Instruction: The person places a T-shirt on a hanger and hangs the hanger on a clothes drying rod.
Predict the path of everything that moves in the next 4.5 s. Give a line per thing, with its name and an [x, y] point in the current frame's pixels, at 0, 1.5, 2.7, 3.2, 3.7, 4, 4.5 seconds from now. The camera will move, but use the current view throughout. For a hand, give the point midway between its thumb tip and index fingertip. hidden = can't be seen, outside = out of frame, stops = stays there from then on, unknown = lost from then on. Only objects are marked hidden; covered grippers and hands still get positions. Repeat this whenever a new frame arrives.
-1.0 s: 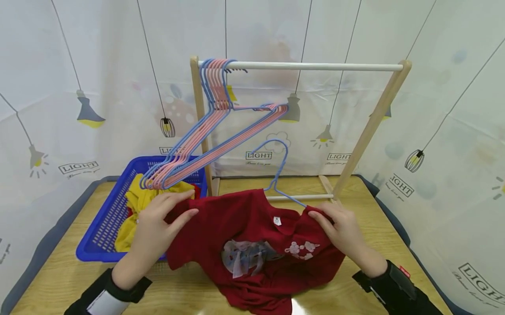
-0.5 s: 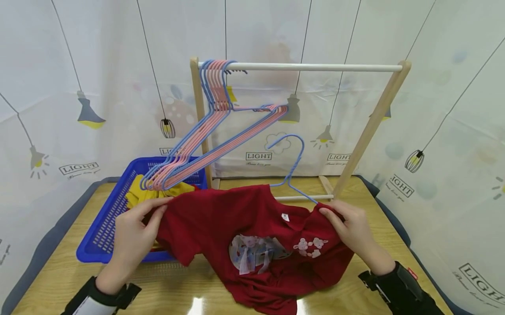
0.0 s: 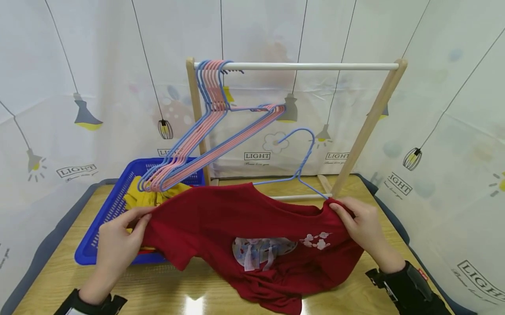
dark red T-shirt: [264, 243] [267, 251] [266, 242] [265, 242] [265, 245] [266, 247] [263, 253]
blue hanger: [297, 177] [278, 189] [243, 175] [248, 177] [256, 181] [265, 186] [275, 195]
left hand: [159, 209] [218, 206] [194, 202] [196, 203] [203, 205] [208, 207] [216, 208]
right hand: [327, 203] [314, 207] [366, 214] [371, 220] [367, 218] [345, 210] [331, 226]

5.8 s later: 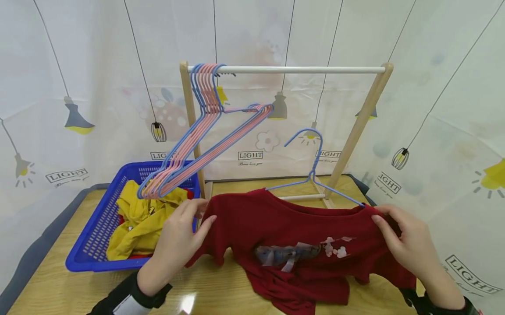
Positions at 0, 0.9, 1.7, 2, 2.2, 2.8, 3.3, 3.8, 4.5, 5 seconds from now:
dark red T-shirt: [300, 245] [335, 205] [329, 175] [327, 177] [324, 181] [325, 181] [334, 181] stops
blue hanger: [312, 179] [359, 124] [359, 95] [349, 101] [344, 110] stops
left hand: [215, 210] [213, 216] [212, 219] [209, 219] [208, 221] [209, 230] [202, 241] [190, 244] stops
right hand: [367, 210] [396, 177] [381, 148] [372, 153] [367, 160] [369, 165] [328, 158] [234, 149] [195, 150] [202, 152]

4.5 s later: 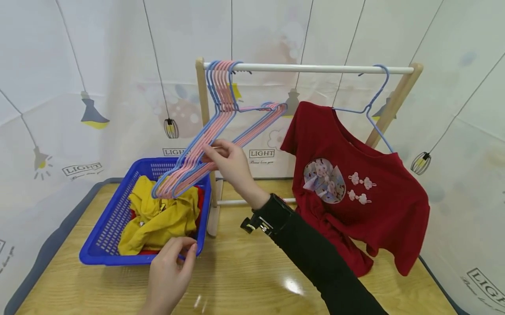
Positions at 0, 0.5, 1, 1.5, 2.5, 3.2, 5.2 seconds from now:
blue hanger: [238, 110] [239, 111] [249, 110] [276, 111] [297, 194] [299, 197] [311, 196]
left hand: [200, 241] [202, 240] [200, 240] [196, 239] [158, 200] [154, 183] [179, 198]
right hand: [207, 148] [215, 150] [232, 148] [264, 154] [296, 229] [302, 235] [314, 238]

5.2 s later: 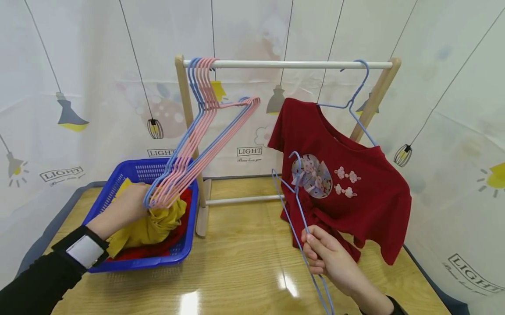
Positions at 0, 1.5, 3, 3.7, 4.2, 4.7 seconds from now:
blue hanger: [296, 192] [306, 188] [332, 186] [330, 188] [334, 189] [336, 187]
yellow T-shirt: [148, 223] [179, 256] [256, 222] [257, 242] [270, 251] [272, 250]
left hand: [166, 199] [184, 240] [253, 177] [249, 211] [256, 243] [272, 260]
right hand: [301, 234] [309, 228] [328, 223] [328, 225] [331, 226] [333, 226]

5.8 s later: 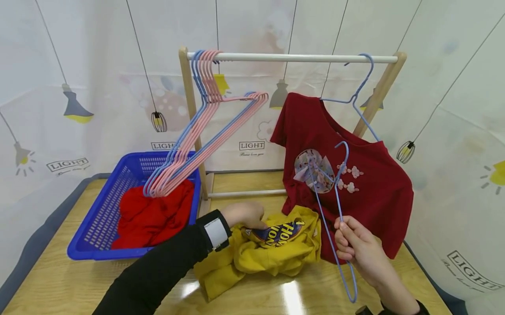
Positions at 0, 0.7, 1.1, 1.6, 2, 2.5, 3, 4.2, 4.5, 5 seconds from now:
blue hanger: [336, 185] [334, 184] [335, 184] [336, 184] [336, 184] [335, 185] [333, 187] [341, 181] [342, 187] [355, 201]
yellow T-shirt: [264, 248] [249, 234] [244, 245] [250, 244] [248, 246] [244, 248] [244, 247] [245, 236] [240, 238] [235, 242]
left hand: [261, 222] [250, 181] [216, 227] [215, 286] [220, 286] [270, 192] [273, 200] [263, 177] [245, 182] [220, 193]
right hand: [333, 222] [332, 221] [332, 221] [333, 221] [334, 222] [334, 225] [332, 227] [342, 224] [346, 228] [364, 233]

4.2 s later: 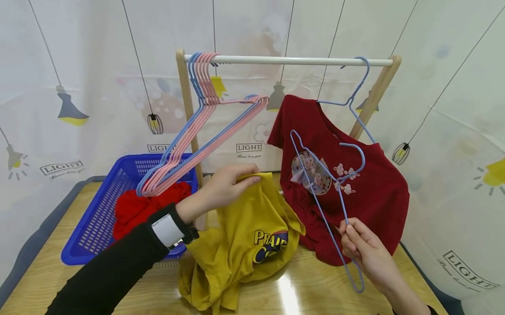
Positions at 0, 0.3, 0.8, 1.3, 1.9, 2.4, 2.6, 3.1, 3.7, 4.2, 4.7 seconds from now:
blue hanger: [338, 183] [339, 188] [352, 203] [363, 210] [359, 214] [350, 215] [343, 215] [325, 207] [330, 198] [335, 202] [330, 208]
yellow T-shirt: [243, 239] [238, 241] [233, 244] [233, 246] [233, 246] [234, 249] [235, 250] stops
left hand: [260, 179] [243, 184] [217, 196] [214, 197] [219, 200] [228, 204] [235, 205] [256, 198] [268, 196] [255, 189] [221, 205]
right hand: [340, 226] [344, 229] [361, 234] [376, 238] [376, 239] [370, 238] [364, 236] [351, 230] [350, 225] [354, 230] [350, 235]

